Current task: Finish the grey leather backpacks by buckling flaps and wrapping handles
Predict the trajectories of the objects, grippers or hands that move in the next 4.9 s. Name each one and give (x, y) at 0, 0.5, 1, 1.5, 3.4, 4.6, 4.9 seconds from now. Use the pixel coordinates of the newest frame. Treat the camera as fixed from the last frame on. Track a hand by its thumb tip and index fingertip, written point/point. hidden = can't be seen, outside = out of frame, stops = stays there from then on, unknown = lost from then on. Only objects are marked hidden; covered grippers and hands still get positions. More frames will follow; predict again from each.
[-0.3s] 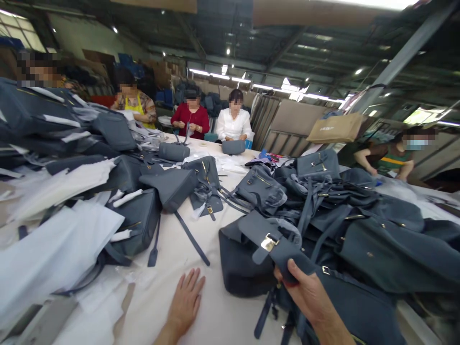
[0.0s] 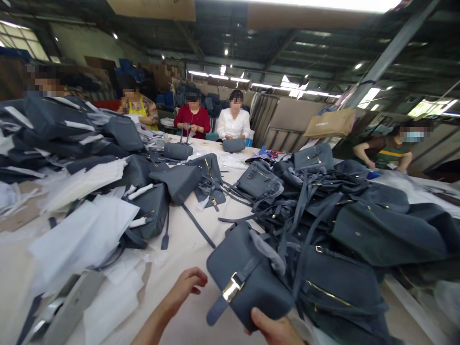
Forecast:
grey leather backpack with gold clasp: (248, 273) (218, 306) (220, 327) (222, 316) (223, 306) (232, 312) (234, 339)
left hand: (199, 285)/(208, 281) (193, 331)/(203, 333) outside outside (190, 344)/outside (190, 320)/(188, 264) (209, 279)/(213, 264)
right hand: (252, 307)/(247, 314) outside/(229, 339) outside/(230, 340) outside/(222, 325) outside/(221, 325) (258, 339)/(249, 328) (280, 311)/(272, 307)

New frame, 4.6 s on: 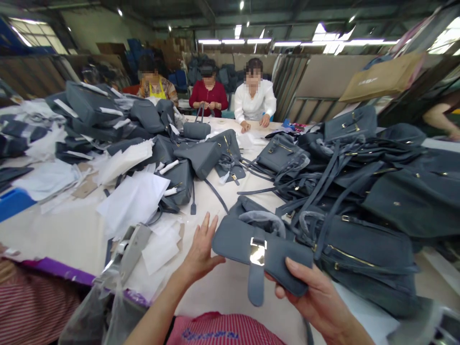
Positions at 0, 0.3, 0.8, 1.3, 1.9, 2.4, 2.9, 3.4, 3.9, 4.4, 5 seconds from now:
grey leather backpack with gold clasp: (259, 245) (261, 264) (252, 248) (248, 260) (242, 269) (245, 266) (257, 263) (261, 268) (255, 268) stops
left hand: (222, 256)/(218, 218) (237, 227)/(239, 218) (240, 226)/(246, 226) (238, 225)/(239, 222) (243, 303)/(235, 289) (201, 258)/(196, 271) (267, 263)/(288, 251) (289, 281)/(296, 291) (304, 296)/(306, 304) (306, 296)/(306, 308) (305, 298)/(304, 310)
right hand: (282, 260)/(274, 256) (304, 239)/(297, 239) (263, 259)/(253, 244) (247, 269)/(250, 280) (243, 257)/(249, 269) (245, 258)/(247, 271) (226, 280)/(220, 271) (260, 319)/(247, 311) (324, 307)/(309, 298) (317, 306)/(313, 316) (316, 304)/(308, 318)

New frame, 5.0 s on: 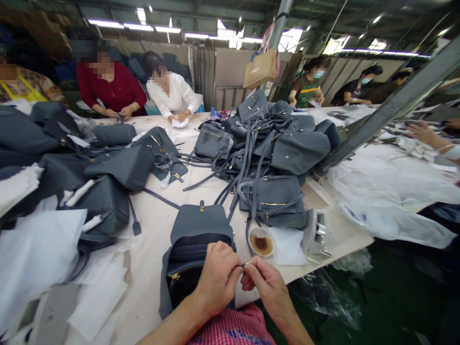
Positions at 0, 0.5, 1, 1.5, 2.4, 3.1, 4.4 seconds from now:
grey leather backpack with gold clasp: (198, 263) (199, 262) (199, 262) (197, 263) (192, 253) (187, 277) (197, 265)
left hand: (239, 265)/(239, 275) (239, 266)/(237, 284) (237, 261)/(234, 277) (239, 261)/(237, 277) (210, 266)/(222, 252) (200, 225)/(201, 225) (186, 245)/(178, 266)
right hand: (246, 264)/(246, 278) (244, 269)/(241, 284) (246, 267)/(245, 263) (247, 263)/(247, 272) (218, 225)/(215, 218) (233, 290)/(208, 278) (261, 276)/(253, 273)

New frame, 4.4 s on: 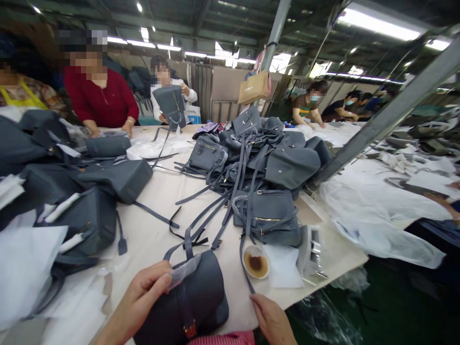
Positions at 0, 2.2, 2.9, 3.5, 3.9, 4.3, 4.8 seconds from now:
grey leather backpack with gold clasp: (183, 299) (172, 295) (171, 318) (170, 325) (172, 324) (170, 323) (172, 316)
left hand: (172, 275)/(162, 299) (161, 257)/(163, 252) (188, 301)/(200, 278) (182, 310)/(182, 296) (189, 308)/(187, 290) (189, 310)/(187, 305) (192, 302)/(186, 295)
right hand: (256, 303)/(247, 300) (178, 278)/(183, 291) (186, 307)/(184, 307) (181, 298)/(187, 273) (180, 303)/(184, 276) (189, 313)/(188, 273) (193, 298)/(196, 279)

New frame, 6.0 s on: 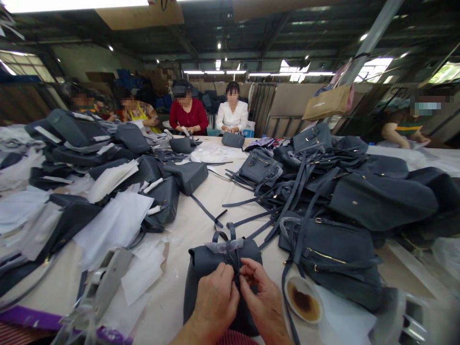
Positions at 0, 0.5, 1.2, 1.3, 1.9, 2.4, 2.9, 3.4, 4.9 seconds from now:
grey leather backpack with gold clasp: (223, 286) (224, 285) (222, 281) (223, 280) (227, 273) (228, 267) (229, 268) (231, 269) (233, 279)
small white tissue paper sheet: (344, 316) (344, 316) (344, 316) (344, 316) (344, 316) (359, 312) (357, 309) (356, 312) (336, 298)
left hand: (227, 281)/(234, 284) (234, 267)/(236, 269) (230, 256)/(229, 263) (232, 260)/(230, 265) (229, 264)/(229, 273) (229, 264)/(229, 273) (229, 266)/(229, 274) (231, 267)/(231, 273) (229, 261)/(226, 272)
right hand: (239, 277)/(240, 262) (239, 286)/(242, 257) (236, 322)/(231, 292) (237, 320)/(232, 290) (290, 310)/(298, 294) (326, 312)/(322, 303) (337, 317)/(331, 318) (342, 316)/(335, 318) (327, 298)/(321, 275)

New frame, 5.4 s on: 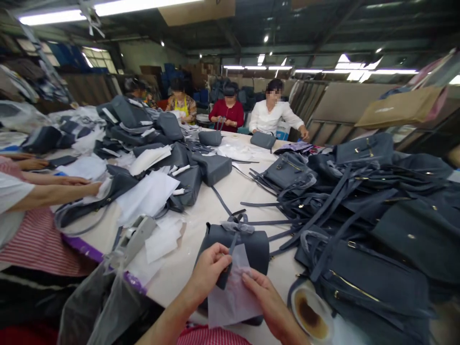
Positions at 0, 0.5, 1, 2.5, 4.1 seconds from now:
small white tissue paper sheet: (233, 289) (235, 282) (233, 270) (252, 278) (236, 280)
left hand: (232, 256)/(229, 259) (229, 264)/(227, 268) (231, 272)/(227, 273) (249, 260)/(247, 257) (244, 251)/(238, 252)
right hand: (242, 273)/(233, 272) (236, 275)/(234, 270) (237, 266)/(232, 264) (260, 293)/(255, 281) (256, 311)/(248, 313)

